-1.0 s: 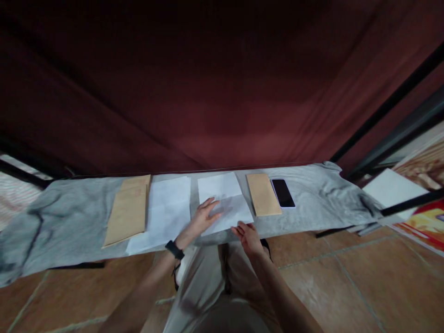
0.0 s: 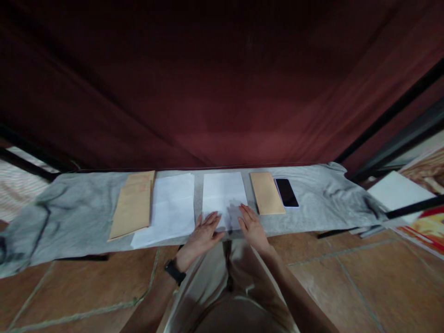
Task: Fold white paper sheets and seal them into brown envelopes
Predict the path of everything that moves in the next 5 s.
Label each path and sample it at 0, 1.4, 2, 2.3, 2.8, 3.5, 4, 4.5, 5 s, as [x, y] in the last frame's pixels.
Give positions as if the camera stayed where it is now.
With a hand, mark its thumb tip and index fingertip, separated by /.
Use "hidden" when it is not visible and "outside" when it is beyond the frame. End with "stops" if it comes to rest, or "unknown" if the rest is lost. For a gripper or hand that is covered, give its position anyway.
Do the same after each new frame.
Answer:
white paper sheet: [225, 200] [225, 200] [225, 200] [225, 200] [225, 200] [225, 200] [225, 200] [225, 210] [226, 206]
left hand: [220, 231]/[223, 218] [221, 189]/[217, 181] [217, 185]/[212, 178] [223, 204]/[220, 193] [219, 208]/[220, 196] [220, 232]/[220, 217] [212, 231]/[221, 220] [204, 244]/[213, 233] [204, 222]/[203, 228]
right hand: [239, 220]/[237, 209] [232, 191]/[233, 182] [233, 191]/[234, 182] [234, 190]/[234, 182] [222, 209]/[223, 199] [245, 227]/[246, 213] [245, 228]/[246, 215] [253, 236]/[243, 230] [251, 220]/[248, 223]

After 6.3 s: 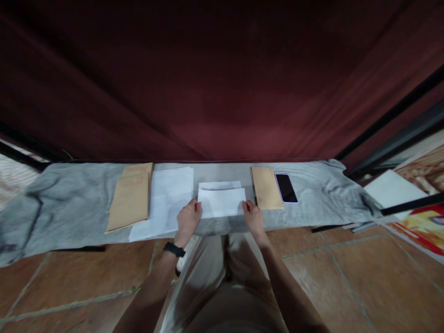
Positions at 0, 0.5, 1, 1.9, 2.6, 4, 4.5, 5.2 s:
left hand: [199, 204]/[197, 207] [200, 200]/[198, 202] [201, 203]/[197, 212] [200, 201]/[199, 203] [201, 201]/[200, 204] [218, 196]/[216, 186] [215, 198]/[216, 187] [211, 195]/[204, 186]
right hand: [244, 203]/[243, 207] [242, 200]/[245, 203] [241, 198]/[244, 201] [242, 192]/[245, 197] [228, 197]/[229, 188] [226, 199]/[226, 190] [216, 193]/[216, 186] [232, 197]/[236, 186]

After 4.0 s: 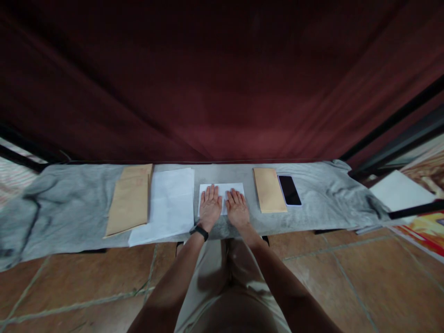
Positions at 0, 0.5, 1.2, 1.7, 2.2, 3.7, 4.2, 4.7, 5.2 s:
left hand: [220, 199]/[217, 188] [217, 200]/[217, 189] [212, 197]/[205, 188] [229, 200]/[226, 189] [226, 204]/[227, 192] [222, 217]/[232, 209] [220, 218]/[229, 208] [224, 202]/[224, 191] [215, 198]/[207, 188]
right hand: [228, 202]/[228, 192] [217, 196]/[217, 188] [233, 200]/[238, 188] [235, 200]/[240, 189] [225, 197]/[226, 188] [233, 202]/[237, 190] [231, 204]/[230, 194] [230, 205]/[231, 194] [235, 205]/[240, 194]

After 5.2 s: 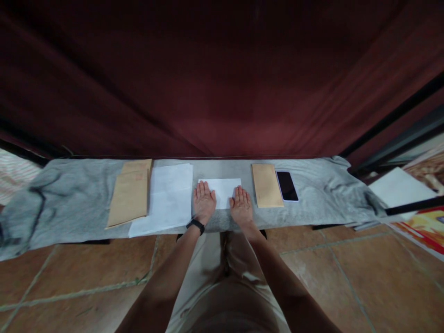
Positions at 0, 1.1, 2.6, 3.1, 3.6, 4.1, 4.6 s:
white paper sheet: [220, 193] [220, 194] [222, 193] [223, 192] [232, 188] [226, 196] [226, 196]
right hand: [232, 200]/[237, 189] [234, 194]/[239, 184] [231, 211]/[237, 198] [224, 211]/[230, 195] [243, 194]/[238, 190] [237, 211]/[230, 214] [228, 205]/[226, 194]

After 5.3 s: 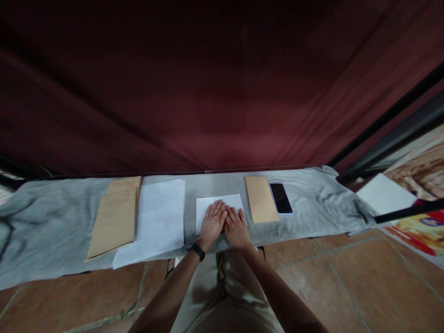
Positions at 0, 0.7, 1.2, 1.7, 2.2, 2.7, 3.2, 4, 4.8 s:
left hand: [225, 214]/[226, 204] [219, 219]/[218, 206] [216, 220]/[217, 208] [214, 215]/[207, 203] [224, 209]/[223, 198] [227, 233]/[228, 218] [226, 247]/[226, 232] [229, 248]/[226, 230] [224, 219]/[220, 206]
right hand: [226, 223]/[222, 212] [229, 219]/[226, 208] [219, 209]/[219, 199] [229, 213]/[235, 201] [232, 212]/[235, 201] [233, 212]/[234, 201] [223, 225]/[218, 217] [224, 210]/[227, 199] [232, 225]/[237, 211]

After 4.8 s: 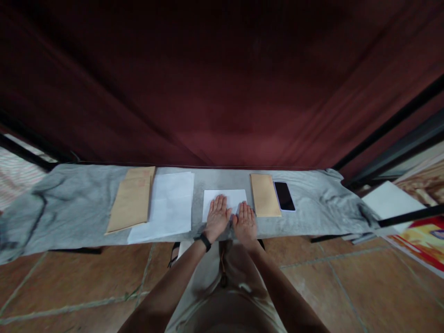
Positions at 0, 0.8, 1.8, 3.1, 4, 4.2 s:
white paper sheet: [225, 205] [226, 204] [226, 206] [226, 191] [224, 210] [224, 210]
left hand: [229, 210]/[225, 198] [212, 211]/[207, 200] [215, 215]/[209, 203] [207, 199]/[208, 199] [215, 235]/[222, 229] [215, 236]/[223, 230]
right hand: [235, 216]/[241, 204] [236, 216]/[242, 204] [225, 225]/[228, 213] [245, 225]/[244, 213] [242, 230]/[233, 224] [240, 230]/[232, 226]

